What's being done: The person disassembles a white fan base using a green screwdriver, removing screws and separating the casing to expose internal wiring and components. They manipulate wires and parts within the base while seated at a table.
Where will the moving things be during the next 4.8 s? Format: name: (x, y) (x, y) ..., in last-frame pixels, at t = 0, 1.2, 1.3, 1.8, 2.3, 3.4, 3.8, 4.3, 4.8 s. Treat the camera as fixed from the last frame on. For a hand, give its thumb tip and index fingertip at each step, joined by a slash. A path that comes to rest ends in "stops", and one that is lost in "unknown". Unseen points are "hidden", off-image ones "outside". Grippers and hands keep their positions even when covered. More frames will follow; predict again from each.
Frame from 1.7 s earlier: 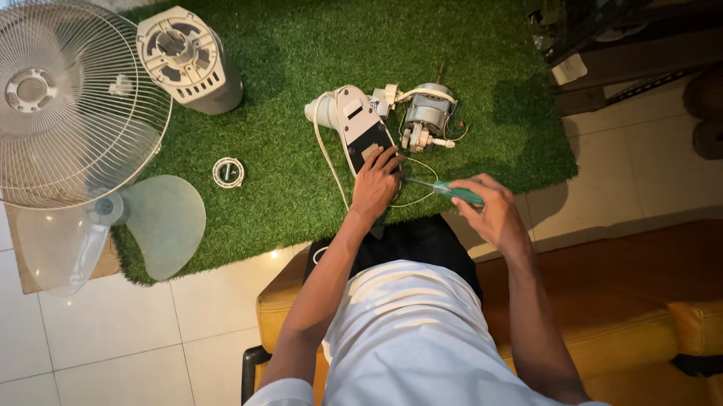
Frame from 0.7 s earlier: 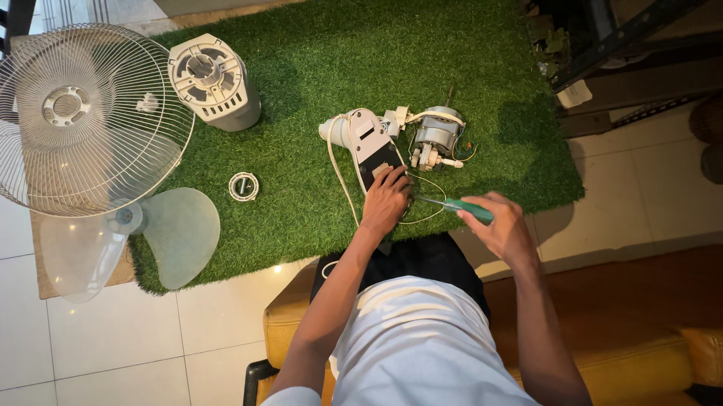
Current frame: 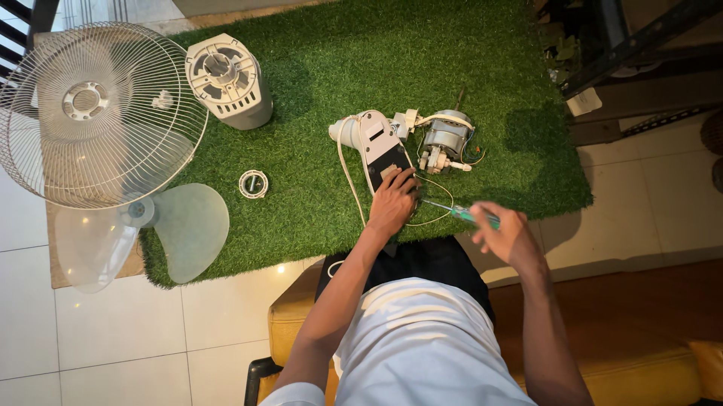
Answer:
right hand: (473, 211)/(475, 208) (471, 219)/(469, 206) (465, 219)/(462, 205) (467, 218)/(469, 202) (464, 224)/(466, 210) (468, 227)/(469, 211) (472, 214)/(473, 227) (471, 216)/(477, 203) (471, 225)/(469, 207)

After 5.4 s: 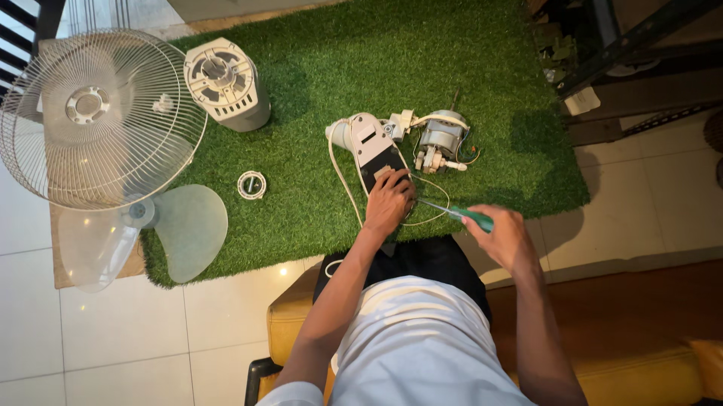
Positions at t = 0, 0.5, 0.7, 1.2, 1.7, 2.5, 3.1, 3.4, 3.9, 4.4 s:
green-handled screwdriver: (456, 213) (452, 214) (452, 219) (459, 212) (442, 198) (427, 208) (414, 217) (414, 217) (414, 217) (417, 210)
small dark screw: hidden hidden hidden hidden hidden (409, 186) (376, 190) (361, 193) (353, 201) hidden
left hand: (411, 201)/(411, 196) (413, 202)/(413, 197) (413, 203)/(410, 196) (413, 201)/(414, 197) (416, 202)/(416, 195) (408, 194)/(406, 181) (375, 198)/(370, 185) (363, 202)/(356, 191) (355, 207)/(348, 201) (268, 201)/(260, 196)
right hand: (466, 221)/(468, 212) (453, 226)/(461, 199) (459, 219)/(462, 214) (474, 226)/(465, 213) (439, 205)/(443, 194) (414, 190)/(412, 181) (381, 195)/(380, 187) (368, 198)/(364, 190) (360, 204)/(355, 197) (395, 203)/(390, 199)

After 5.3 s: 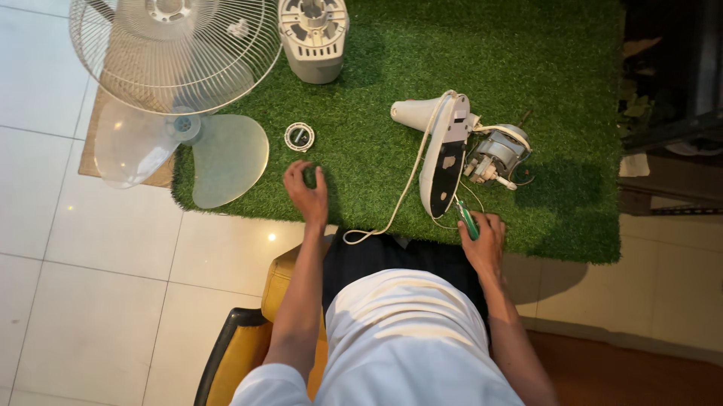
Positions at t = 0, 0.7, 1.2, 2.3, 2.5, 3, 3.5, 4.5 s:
green-handled screwdriver: (463, 212) (489, 224) (485, 189) (463, 188) (464, 184) (460, 180) (456, 183) (458, 186)
left hand: (319, 169)/(310, 164) (443, 157)/(442, 135) (417, 159)/(410, 140) (419, 170)/(406, 148) (420, 171)/(408, 148) (421, 171)/(409, 151) (420, 170)/(412, 153) (420, 169)/(414, 155)
right hand: (461, 224)/(472, 213) (497, 231)/(499, 230) (481, 205)/(488, 199) (452, 207)/(467, 194) (448, 201)/(465, 185) (477, 207)/(457, 190) (460, 190)/(467, 189) (456, 202)/(462, 189)

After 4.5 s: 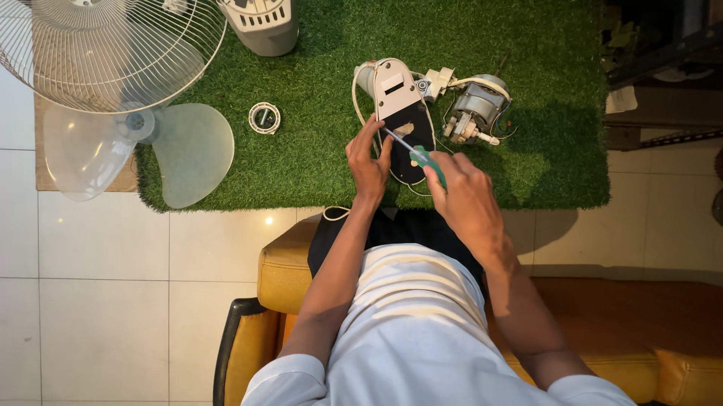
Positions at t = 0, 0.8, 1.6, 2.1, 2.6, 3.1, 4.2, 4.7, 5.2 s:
right hand: (426, 171)/(431, 156) (421, 175)/(418, 154) (422, 166)/(430, 158) (419, 166)/(427, 148) (403, 174)/(434, 146) (416, 170)/(434, 150) (424, 178)/(429, 162) (437, 175)/(429, 164) (430, 175)/(429, 154)

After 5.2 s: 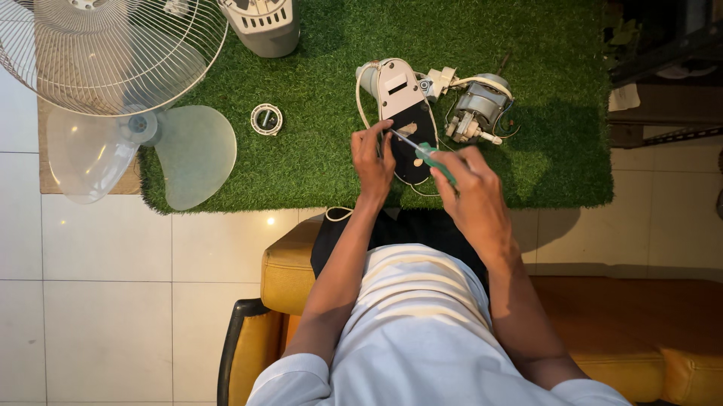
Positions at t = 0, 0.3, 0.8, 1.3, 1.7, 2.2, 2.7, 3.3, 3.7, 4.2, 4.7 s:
green-handled screwdriver: (426, 152) (426, 155) (427, 157) (423, 159) (424, 159) (428, 161) (427, 162) (432, 161) (427, 165) (435, 160) (446, 159)
right hand: (433, 174)/(432, 154) (428, 170)/(438, 148) (431, 178)/(437, 153) (424, 181)/(426, 145) (426, 175)/(431, 151) (432, 166)/(435, 156) (419, 190)/(432, 165) (459, 187)/(434, 176) (428, 184)/(433, 159) (463, 185)/(439, 178) (470, 185)/(464, 190)

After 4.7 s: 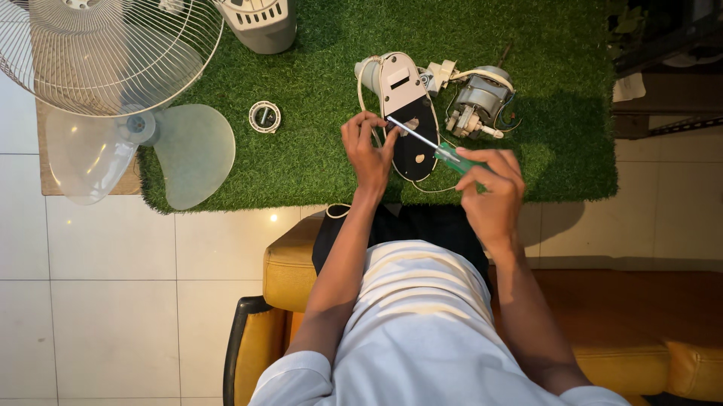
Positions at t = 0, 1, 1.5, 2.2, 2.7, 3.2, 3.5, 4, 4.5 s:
green-handled screwdriver: (444, 152) (426, 132) (424, 135) (429, 131) (428, 134) (422, 132) (423, 138) (476, 144) (463, 149)
small dark screw: (387, 124) (393, 118) (364, 114) (324, 108) hidden hidden hidden hidden hidden
left hand: (397, 130)/(382, 124) (394, 131)/(401, 118) (399, 124)/(400, 113) (326, 113)/(323, 107) (255, 110)/(253, 105) (366, 101)/(365, 89) (435, 64)/(442, 44) (413, 127)/(425, 97) (415, 120)/(418, 103)
right hand: (468, 179)/(462, 183) (419, 149)/(432, 132) (417, 151)/(430, 131) (419, 150)/(432, 132) (417, 153)/(431, 132) (415, 153)/(427, 133) (413, 157)/(427, 134) (470, 165)/(484, 148) (467, 160)/(477, 148)

